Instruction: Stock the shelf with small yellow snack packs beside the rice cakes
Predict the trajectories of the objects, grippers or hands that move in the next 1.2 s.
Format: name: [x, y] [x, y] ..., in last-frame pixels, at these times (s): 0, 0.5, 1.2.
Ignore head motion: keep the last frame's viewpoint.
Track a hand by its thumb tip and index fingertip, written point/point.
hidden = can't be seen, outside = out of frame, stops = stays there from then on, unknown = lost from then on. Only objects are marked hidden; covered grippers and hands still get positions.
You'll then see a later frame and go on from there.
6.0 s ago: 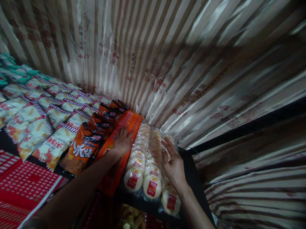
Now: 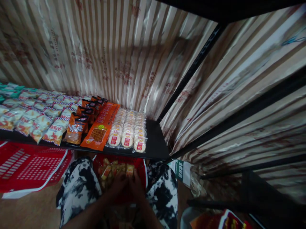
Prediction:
small yellow snack pack: [130, 170] [142, 168] [152, 152]
left hand: [131, 176]/[129, 177] [141, 175]/[140, 175] [148, 157]/[150, 156]
right hand: [129, 174]/[130, 170] [143, 173]/[143, 166] [154, 158]/[154, 155]

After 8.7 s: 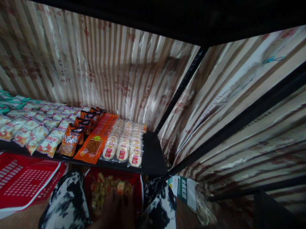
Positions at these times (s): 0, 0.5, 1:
small yellow snack pack: hidden [134, 183] [146, 173]

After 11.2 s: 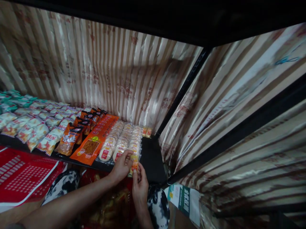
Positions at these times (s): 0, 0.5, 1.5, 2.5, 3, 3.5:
small yellow snack pack: [135, 163] [149, 150] [154, 138] [156, 134] stops
left hand: [132, 159]/[134, 154] [144, 149]/[148, 145] unknown
right hand: [136, 170]/[137, 163] [150, 155]/[150, 152] [152, 140]/[155, 139] [154, 140]/[156, 138] [152, 140]/[153, 137] [153, 141]/[155, 135]

